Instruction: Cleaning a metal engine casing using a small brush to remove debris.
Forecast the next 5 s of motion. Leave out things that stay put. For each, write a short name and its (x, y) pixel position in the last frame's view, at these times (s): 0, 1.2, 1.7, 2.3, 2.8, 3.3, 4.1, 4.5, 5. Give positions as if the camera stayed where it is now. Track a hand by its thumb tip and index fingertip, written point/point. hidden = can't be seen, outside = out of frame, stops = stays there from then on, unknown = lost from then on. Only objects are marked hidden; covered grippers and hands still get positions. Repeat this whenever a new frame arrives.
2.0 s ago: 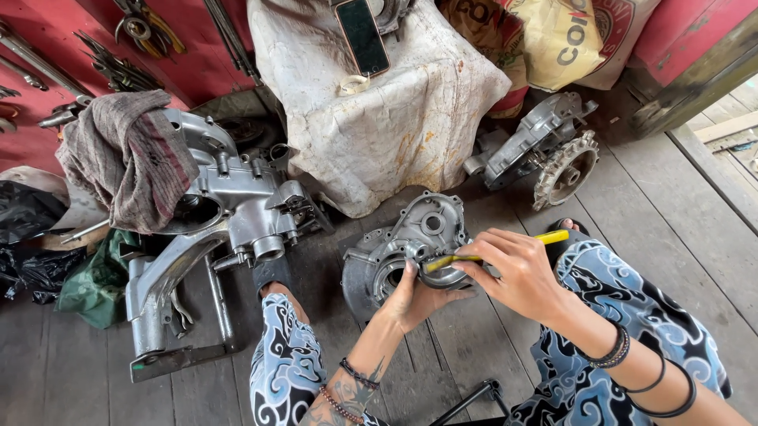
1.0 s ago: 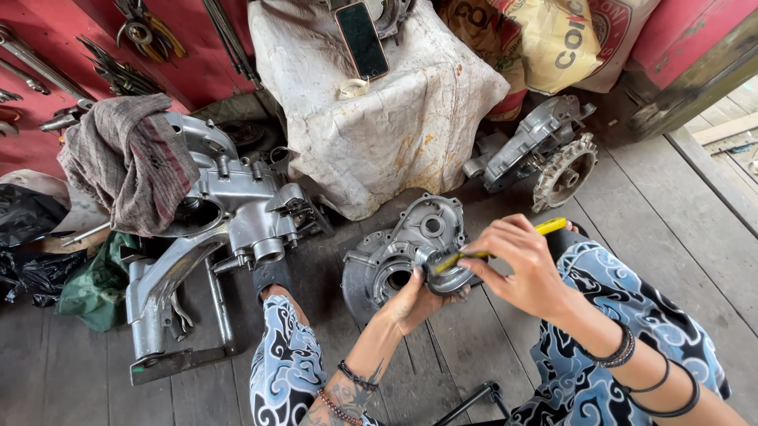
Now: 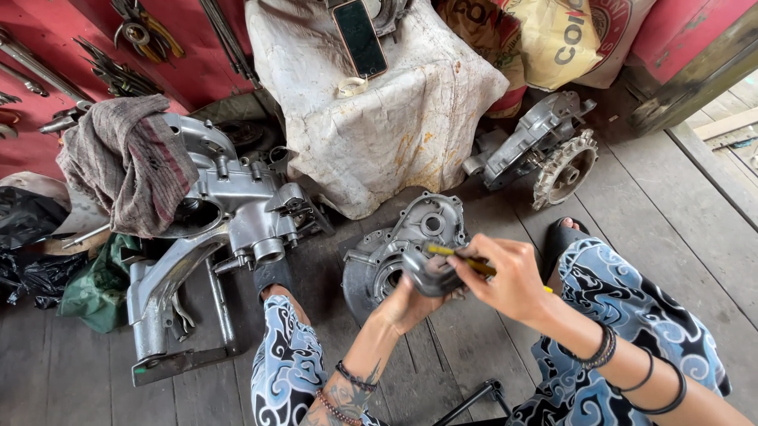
small yellow-handled wire brush: (486, 267) (556, 200) (523, 216) (520, 216) (527, 213) (528, 214) (527, 215) (508, 236) (503, 263)
curved metal brake shoe: (431, 271) (437, 266) (437, 282) (430, 278) (431, 285) (432, 284) (446, 280) (443, 281) (423, 269)
left hand: (394, 261)/(455, 250) (425, 307)/(448, 237) (447, 343)/(449, 233) (427, 338)/(453, 235) (423, 346)/(455, 242) (434, 345)/(454, 235) (476, 326)/(448, 227) (473, 320)/(443, 224) (455, 271)/(405, 231)
right hand: (455, 257)/(464, 257) (508, 220)/(514, 214) (499, 234)/(503, 223) (487, 246)/(495, 230) (491, 243)/(500, 227) (493, 243)/(502, 230) (467, 236)/(486, 227) (452, 266)/(470, 254) (451, 278)/(472, 271)

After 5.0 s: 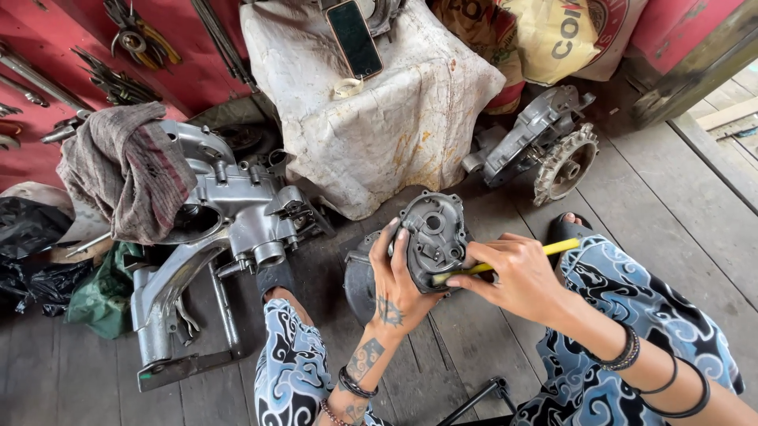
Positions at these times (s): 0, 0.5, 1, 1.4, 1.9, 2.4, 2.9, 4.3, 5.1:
small yellow-handled wire brush: (505, 262) (497, 267) (499, 266) (497, 268) (521, 254) (490, 258) (496, 268) (502, 252) (499, 245)
curved metal brake shoe: (424, 267) (420, 272) (422, 273) (423, 266) (424, 261) (425, 269) (422, 265) (417, 262) (413, 246)
left hand: (456, 270)/(405, 229) (450, 276)/(406, 255) (454, 274)/(406, 248) (462, 269)/(404, 235) (468, 269)/(408, 218) (437, 336)/(433, 229) (427, 328)/(432, 227) (434, 320)/(428, 223) (427, 273)/(400, 213)
right hand: (452, 277)/(473, 269) (449, 283)/(471, 276) (451, 281)/(472, 274) (447, 276)/(472, 276) (470, 271)/(490, 263) (459, 262)/(463, 258) (456, 267)/(469, 266) (475, 273)/(479, 269) (465, 278)/(464, 266)

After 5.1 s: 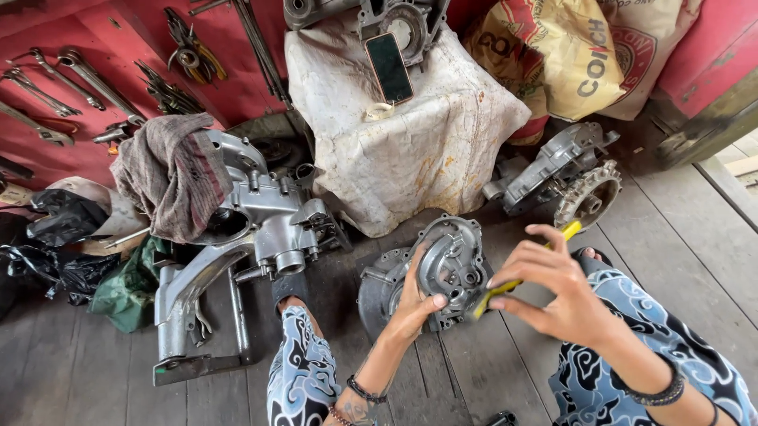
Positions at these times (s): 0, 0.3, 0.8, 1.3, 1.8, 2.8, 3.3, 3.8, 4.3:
small yellow-handled wire brush: (523, 270) (524, 273) (530, 272) (534, 270) (544, 260) (548, 263) (542, 266) stops
curved metal brake shoe: (436, 265) (432, 263) (429, 262) (429, 265) (427, 269) (422, 271) (422, 269) (422, 270) (434, 271)
left hand: (449, 293)/(424, 233) (454, 290)/(418, 230) (452, 287)/(419, 229) (453, 286)/(419, 232) (461, 281)/(409, 236) (461, 279)/(400, 243) (456, 278)/(407, 245) (459, 273)/(414, 247) (442, 273)/(426, 256)
right hand: (488, 300)/(487, 288) (484, 304)/(486, 294) (484, 300)/(490, 294) (487, 300)/(491, 290) (488, 284)/(497, 278) (485, 280)/(493, 275) (486, 285)/(491, 279) (483, 282)/(491, 277) (493, 274)/(502, 267)

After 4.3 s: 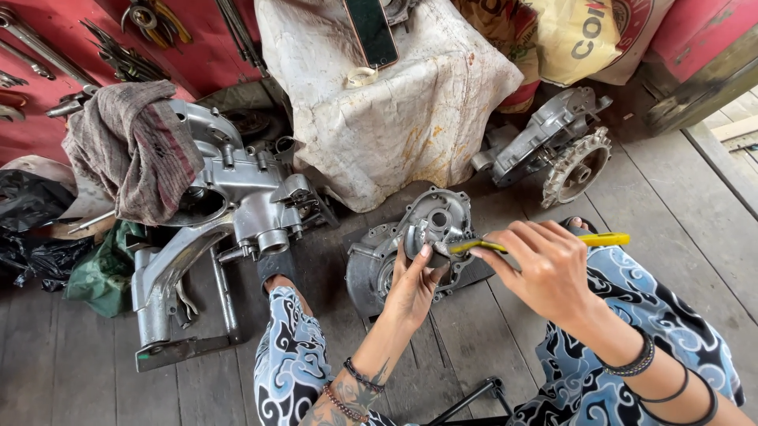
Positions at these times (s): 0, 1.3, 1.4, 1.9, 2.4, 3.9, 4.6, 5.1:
small yellow-handled wire brush: (533, 244) (517, 262) (518, 263) (543, 253) (529, 250) (483, 286) (486, 285) (501, 263)
curved metal brake shoe: (422, 246) (418, 241) (418, 240) (424, 238) (425, 243) (427, 272) (427, 268) (421, 264)
left hand: (429, 248)/(413, 231) (431, 252)/(399, 234) (429, 251)/(397, 232) (423, 248)/(397, 229) (423, 254)/(409, 238) (411, 245)/(417, 240) (415, 243)/(424, 242) (405, 248)/(416, 246)
right hand: (482, 248)/(491, 241) (471, 253)/(483, 255) (472, 253)/(483, 254) (500, 241)/(512, 242) (487, 240)/(498, 241) (449, 294)/(450, 289) (450, 301)/(458, 298) (456, 290)/(469, 286)

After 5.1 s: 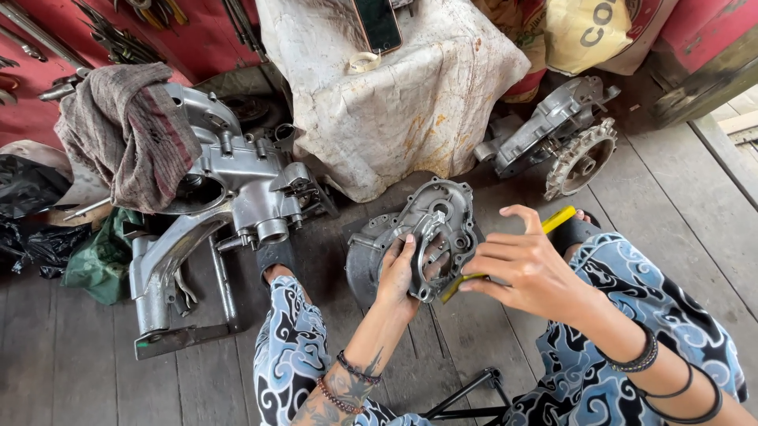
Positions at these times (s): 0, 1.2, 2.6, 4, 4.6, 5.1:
small yellow-handled wire brush: (507, 254) (489, 258) (559, 209) (594, 197) (561, 204) (566, 205)
curved metal brake shoe: (423, 253) (424, 247) (440, 274) (444, 274) (442, 232) (443, 235)
left hand: (407, 238)/(418, 235) (408, 235)/(417, 230) (432, 233)/(454, 222) (436, 239)/(459, 224) (445, 246)/(444, 209) (449, 252)/(443, 210)
right hand: (460, 280)/(473, 277) (444, 290)/(453, 283) (491, 238)/(516, 218) (526, 207)/(555, 199) (500, 221)/(517, 214) (497, 222)/(515, 218)

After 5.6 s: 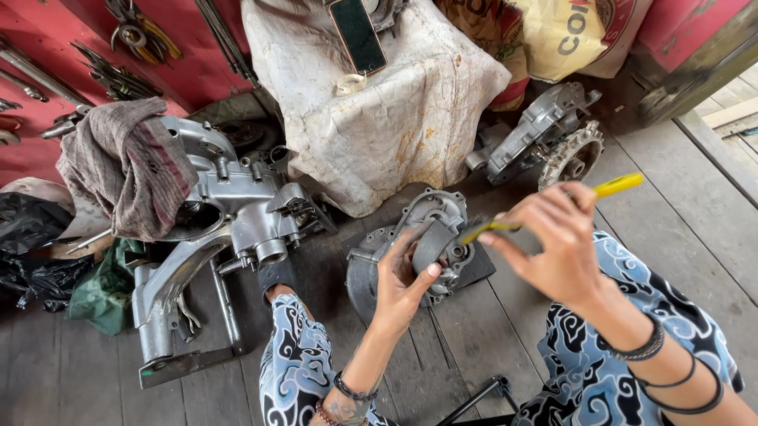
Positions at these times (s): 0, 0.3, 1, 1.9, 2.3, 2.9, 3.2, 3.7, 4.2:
small yellow-handled wire brush: (548, 209) (542, 208) (531, 234) (532, 229) (529, 236) (530, 230) (533, 225) (539, 207) (526, 213)
curved metal brake shoe: (434, 245) (448, 259) (447, 259) (445, 258) (442, 261) (443, 256) (445, 258) (439, 253) (422, 262)
left hand: (440, 263)/(430, 223) (462, 286)/(445, 239) (457, 268)/(447, 238) (457, 269)/(447, 239) (455, 268)/(444, 239) (452, 277)/(445, 241) (457, 283)/(450, 243) (450, 274)/(438, 235) (445, 265)/(435, 242)
right hand: (483, 228)/(502, 224) (505, 228)/(516, 214) (489, 228)/(503, 230) (484, 227)/(499, 230) (481, 235)/(494, 237) (481, 231)/(503, 228) (484, 224)/(506, 220) (502, 205)/(517, 198) (489, 232)/(494, 221)

